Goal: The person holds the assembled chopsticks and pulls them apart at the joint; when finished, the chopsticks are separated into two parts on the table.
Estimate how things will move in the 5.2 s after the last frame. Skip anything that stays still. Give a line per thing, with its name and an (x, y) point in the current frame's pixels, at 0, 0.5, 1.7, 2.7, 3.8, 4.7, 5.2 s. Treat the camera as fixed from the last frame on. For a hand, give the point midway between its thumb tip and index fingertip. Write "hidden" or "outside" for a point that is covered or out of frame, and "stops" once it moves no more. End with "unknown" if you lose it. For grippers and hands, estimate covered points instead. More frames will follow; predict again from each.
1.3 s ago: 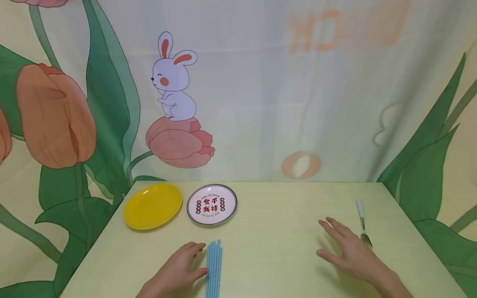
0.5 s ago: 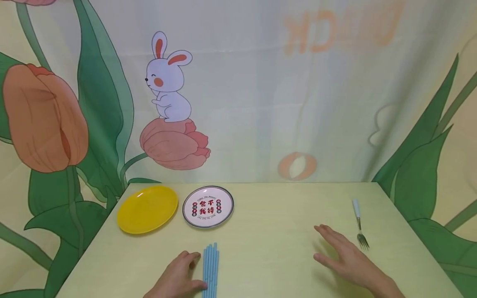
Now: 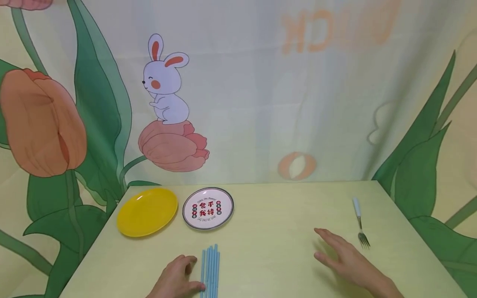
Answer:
light blue chopstick tip half: (202, 289) (192, 281) (192, 266) (217, 248) (233, 249) (244, 250) (245, 247)
light blue chopstick handle half: (203, 263) (198, 260) (207, 250) (239, 244) (258, 245) (269, 248) (270, 247)
left hand: (206, 264) (199, 266) (202, 254) (226, 241) (238, 241) (251, 242) (254, 240)
right hand: (310, 233) (309, 236) (301, 235) (287, 233) (271, 234) (263, 241) (263, 241)

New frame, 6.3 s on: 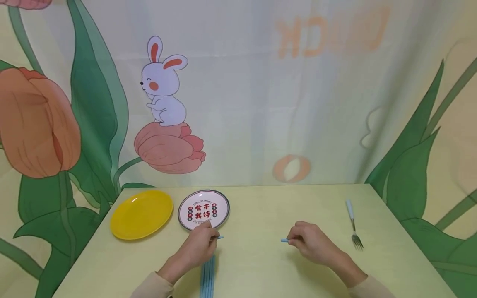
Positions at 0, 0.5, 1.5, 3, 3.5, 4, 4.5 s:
light blue chopstick tip half: (213, 238) (219, 239) (234, 242) stops
light blue chopstick handle half: (294, 241) (294, 244) (294, 255) (294, 275) (294, 280) (293, 281) (293, 283)
left hand: (220, 230) (225, 232) (239, 234) (243, 236) (243, 236) (241, 235) (235, 236)
right hand: (284, 237) (284, 239) (284, 250) (286, 267) (284, 271) stops

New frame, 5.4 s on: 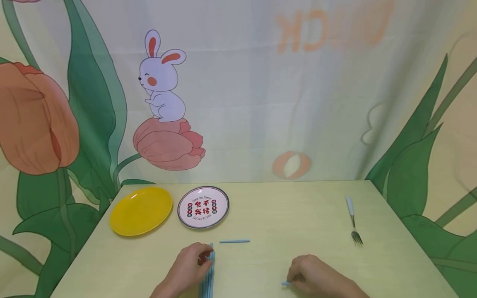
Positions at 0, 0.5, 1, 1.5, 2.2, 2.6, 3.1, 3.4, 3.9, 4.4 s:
light blue chopstick tip half: (203, 287) (203, 287) (203, 287) (201, 288) (194, 288) (194, 288) (194, 288) (193, 287) (191, 282) (192, 278)
left hand: (216, 249) (206, 261) (205, 269) (204, 274) (201, 278) (201, 278) (200, 279) (199, 278) (197, 273) (198, 268)

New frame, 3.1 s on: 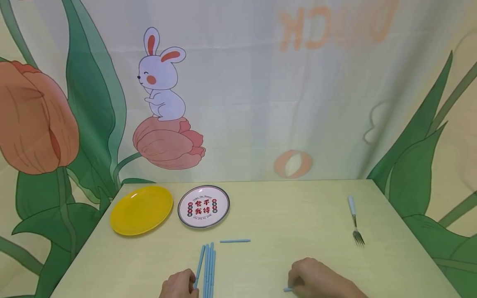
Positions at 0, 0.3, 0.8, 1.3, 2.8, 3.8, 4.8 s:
light blue chopstick tip half: (195, 287) (194, 287) (191, 282) (192, 277) (207, 264) (216, 258) (227, 251)
light blue chopstick handle half: (200, 260) (200, 259) (199, 254) (204, 250) (231, 248) (242, 246) (255, 243)
left hand: (200, 278) (200, 277) (197, 272) (198, 267) (216, 256) (224, 250) (234, 243)
right hand: (287, 279) (286, 279) (286, 280) (285, 276) (276, 250) (268, 239) (260, 235)

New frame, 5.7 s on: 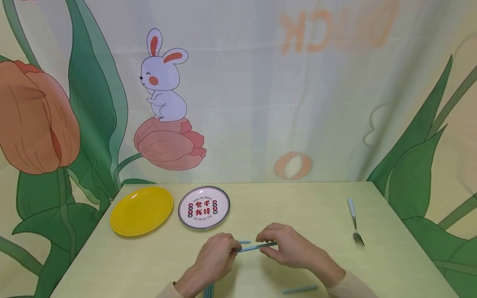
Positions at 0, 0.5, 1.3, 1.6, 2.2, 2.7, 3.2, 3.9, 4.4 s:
light blue chopstick tip half: (233, 252) (233, 253) (233, 254) (229, 256) (235, 257) (204, 244) (206, 246) (213, 246) (214, 246)
light blue chopstick handle half: (262, 246) (263, 247) (265, 252) (262, 251) (264, 254) (291, 239) (291, 242) stops
left hand: (239, 243) (241, 244) (239, 246) (233, 248) (241, 251) (213, 238) (218, 240) (224, 241) (225, 240)
right hand: (258, 239) (257, 241) (258, 245) (255, 246) (254, 247) (290, 233) (284, 238) stops

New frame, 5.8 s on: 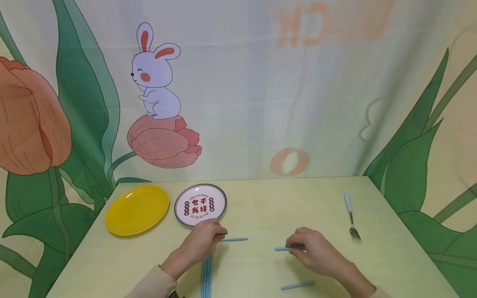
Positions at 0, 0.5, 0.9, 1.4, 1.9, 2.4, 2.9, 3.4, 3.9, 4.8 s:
light blue chopstick tip half: (216, 235) (220, 232) (225, 229) (231, 229) (233, 229) (233, 231) (234, 233) (234, 235) stops
light blue chopstick handle half: (291, 248) (292, 253) (294, 257) (294, 259) (294, 265) (293, 266) (294, 267) (295, 270) (294, 273) (294, 276)
left hand: (227, 228) (230, 225) (233, 222) (240, 223) (241, 223) (241, 225) (242, 226) stops
right hand: (284, 243) (285, 246) (287, 250) (287, 253) (287, 258) (286, 259) (287, 259) (288, 262) (287, 265) (287, 267)

